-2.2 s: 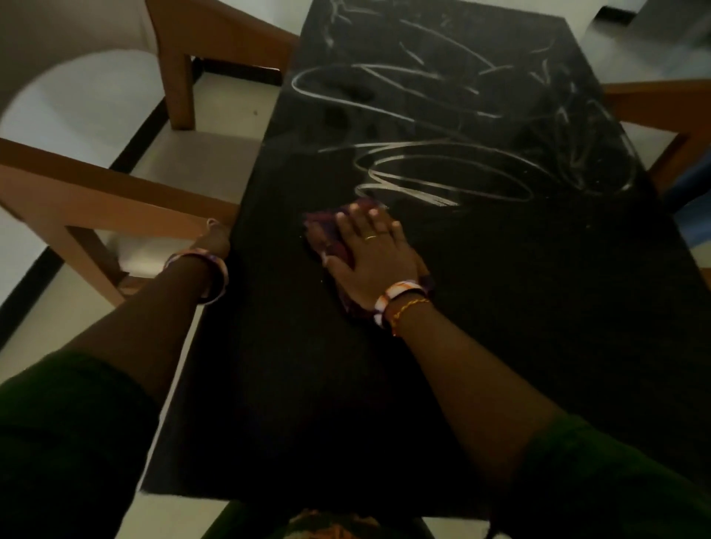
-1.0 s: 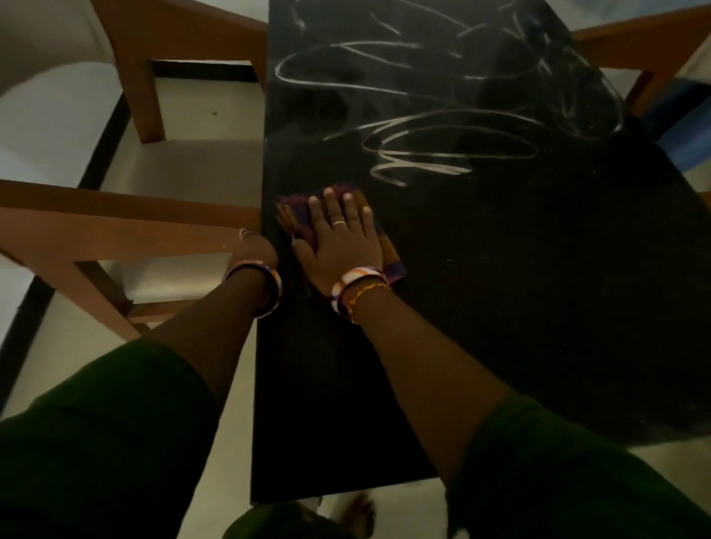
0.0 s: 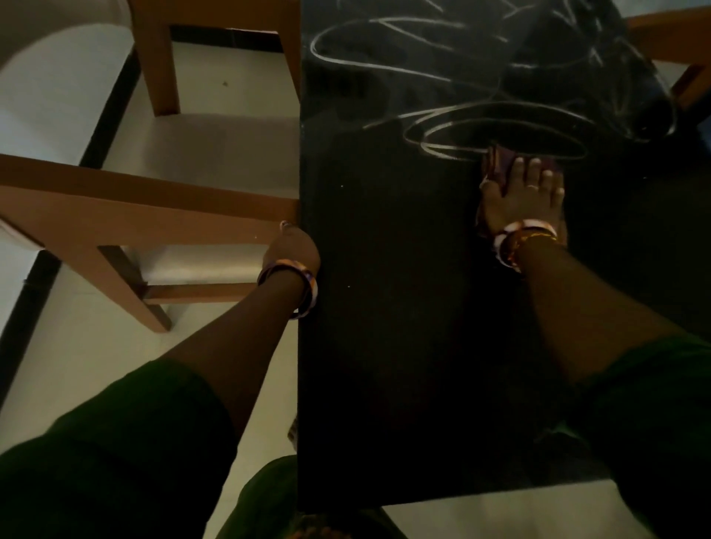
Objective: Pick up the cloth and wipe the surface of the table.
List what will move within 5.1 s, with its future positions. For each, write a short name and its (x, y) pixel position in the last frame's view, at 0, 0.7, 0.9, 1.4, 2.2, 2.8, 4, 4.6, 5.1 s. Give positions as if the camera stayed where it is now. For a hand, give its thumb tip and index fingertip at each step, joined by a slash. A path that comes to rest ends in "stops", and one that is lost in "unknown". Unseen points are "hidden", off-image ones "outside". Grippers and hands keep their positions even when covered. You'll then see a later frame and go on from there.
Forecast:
purple and orange checkered cloth: (520, 194) (493, 184) (350, 186) (426, 167) (370, 161) (397, 138) (317, 96) (321, 131) (324, 125)
left hand: (285, 227)/(282, 229) (288, 236)/(279, 234) (289, 210)/(302, 246) (287, 150)/(286, 157) (299, 158)/(295, 171) (298, 160)/(295, 173) (294, 157)/(291, 171) (297, 157)/(292, 176) (294, 186)/(279, 191)
right hand: (493, 182)/(526, 162) (446, 168)/(479, 145) (314, 187)/(334, 146) (391, 150)/(422, 123) (339, 154)/(356, 117) (363, 128)/(386, 98) (290, 91)/(291, 62) (294, 129)/(298, 91) (290, 124)/(287, 96)

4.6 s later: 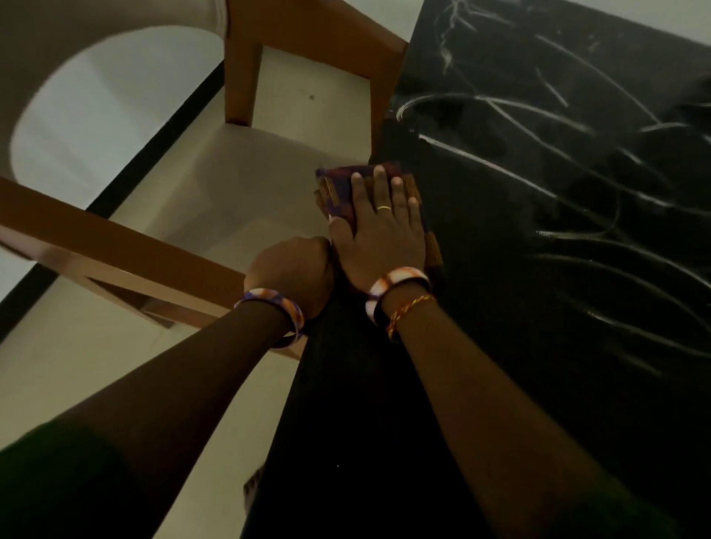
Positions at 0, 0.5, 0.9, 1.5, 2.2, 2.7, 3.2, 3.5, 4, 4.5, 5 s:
purple and orange checkered cloth: (375, 219) (382, 212) (350, 337) outside outside (547, 391) (616, 266) (623, 263) (682, 273) (589, 262) (482, 225)
left hand: (336, 244)/(324, 258) (318, 285)/(300, 280) (205, 400)/(220, 352) outside outside (490, 349)/(468, 294) (511, 227)/(499, 184) (492, 235)/(481, 189) (487, 240)/(471, 197) (452, 233)/(435, 190) (406, 228)/(377, 189)
right hand: (343, 210)/(363, 167) (341, 202)/(350, 166) (297, 325)/(325, 270) outside outside (504, 372)/(522, 316) (588, 245)/(609, 212) (576, 237)/(599, 210) (659, 253)/(686, 234) (573, 249)/(591, 214) (450, 216)/(466, 179)

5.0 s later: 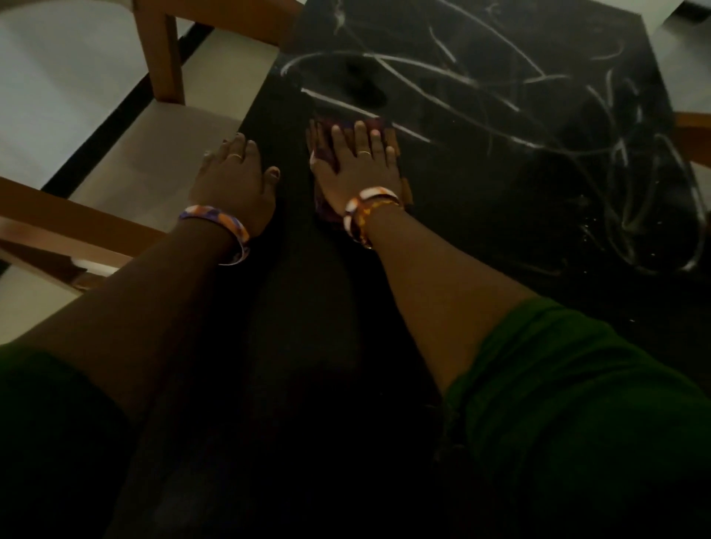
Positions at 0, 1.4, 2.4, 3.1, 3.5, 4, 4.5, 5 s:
purple and orange checkered cloth: (357, 169) (491, 251) (655, 250) (585, 214) (660, 228) (550, 219) (511, 262) (632, 228)
left hand: (272, 169)/(248, 136) (417, 220)/(401, 177) (531, 224)/(509, 184) (490, 204)/(469, 166) (522, 210)/(501, 170) (548, 191)/(514, 143) (486, 224)/(464, 208) (481, 223)/(468, 186)
right hand: (319, 159)/(340, 126) (457, 239)/(477, 203) (624, 224)/(641, 202) (542, 198)/(555, 168) (650, 216)/(655, 190) (566, 188)/(532, 181) (540, 253)/(543, 210) (606, 205)/(624, 181)

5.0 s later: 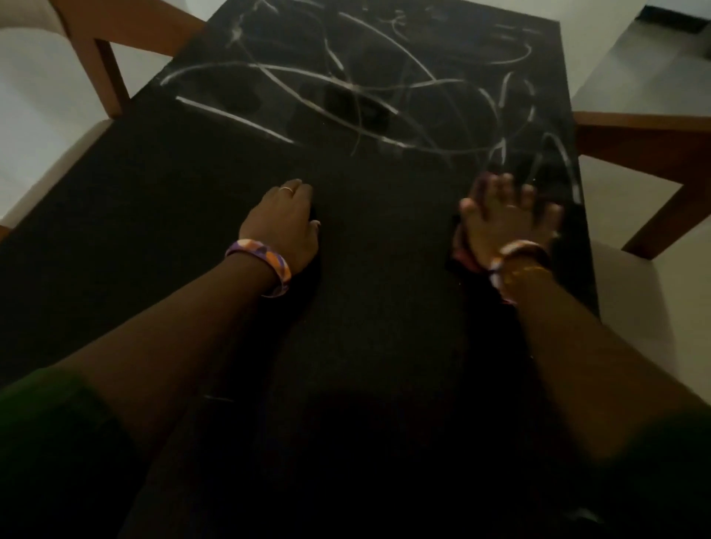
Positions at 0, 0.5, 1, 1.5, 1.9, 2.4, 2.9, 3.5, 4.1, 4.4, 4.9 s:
purple and orange checkered cloth: (500, 226) (399, 218) (566, 332) (568, 395) (556, 289) (536, 497) outside outside outside outside outside
left hand: (317, 218)/(309, 183) (344, 206)/(330, 170) (478, 271)/(476, 226) (440, 291)/(431, 248) (449, 330)/(443, 281) (427, 452)/(430, 384) outside outside outside outside outside
right hand: (467, 202)/(494, 178) (380, 197)/(400, 163) (569, 297)/(614, 275) (514, 357)/(538, 306) (510, 279)/(521, 238) (479, 480)/(483, 410) outside outside outside outside outside

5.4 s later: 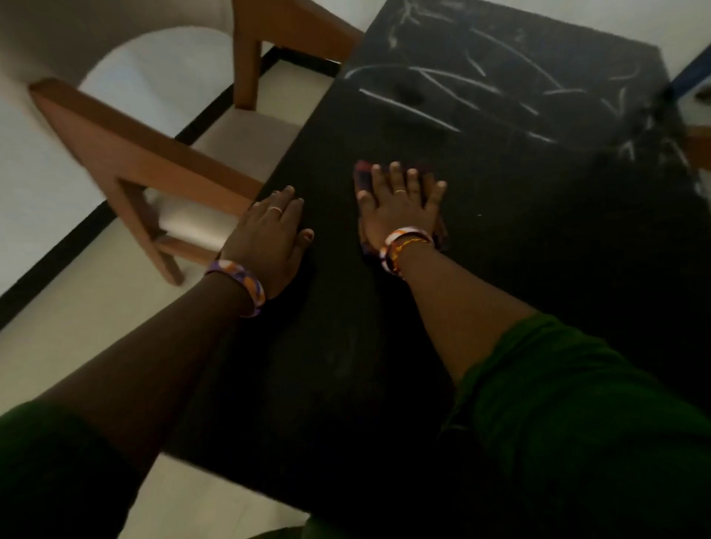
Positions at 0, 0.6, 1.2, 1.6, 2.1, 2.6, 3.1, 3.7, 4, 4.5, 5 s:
purple and orange checkered cloth: (398, 211) (541, 315) (268, 403) (517, 367) outside outside outside outside outside outside outside
left hand: (310, 229)/(300, 192) (343, 252)/(347, 215) (208, 363)/(212, 316) (459, 412)/(449, 351) (663, 412)/(634, 357) outside outside outside outside outside outside
right hand: (368, 194)/(379, 166) (509, 282)/(539, 260) (196, 404)/(210, 344) (478, 351)/(491, 306) outside outside outside outside outside outside outside

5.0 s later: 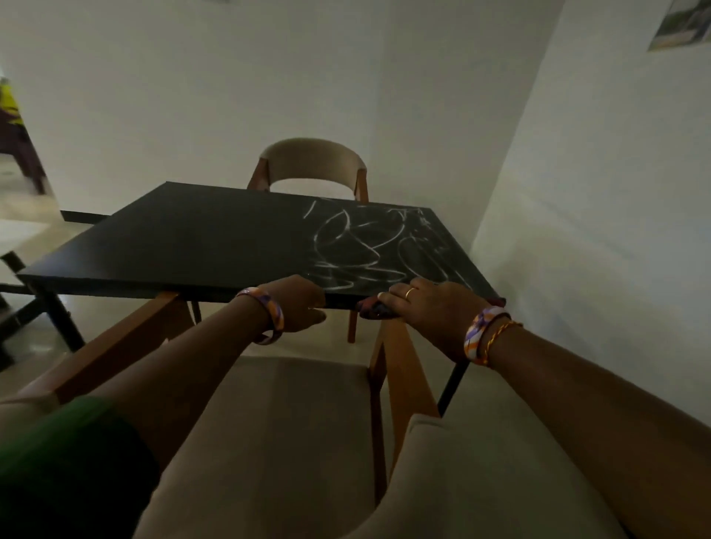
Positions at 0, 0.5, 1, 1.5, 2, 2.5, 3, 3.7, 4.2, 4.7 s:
purple and orange checkered cloth: (400, 307) (466, 273) (538, 271) (487, 252) (474, 288) (469, 273) (457, 258) (465, 273) (456, 263) (448, 256)
left hand: (328, 313)/(323, 311) (437, 283)/(428, 287) (471, 287)/(455, 304) (449, 305)/(441, 318) (470, 302)/(465, 318) (467, 303)/(461, 322) (466, 304)/(458, 320) (465, 304)/(457, 318) (462, 307)/(452, 327) (460, 309)/(450, 327)
right hand: (420, 318)/(374, 282) (480, 282)/(459, 255) (535, 273)/(519, 259) (480, 244)/(466, 240) (477, 290)/(452, 282) (471, 279)/(452, 272) (455, 262)/(437, 256) (465, 281)/(445, 271) (454, 266)/(436, 256) (445, 262)/(429, 252)

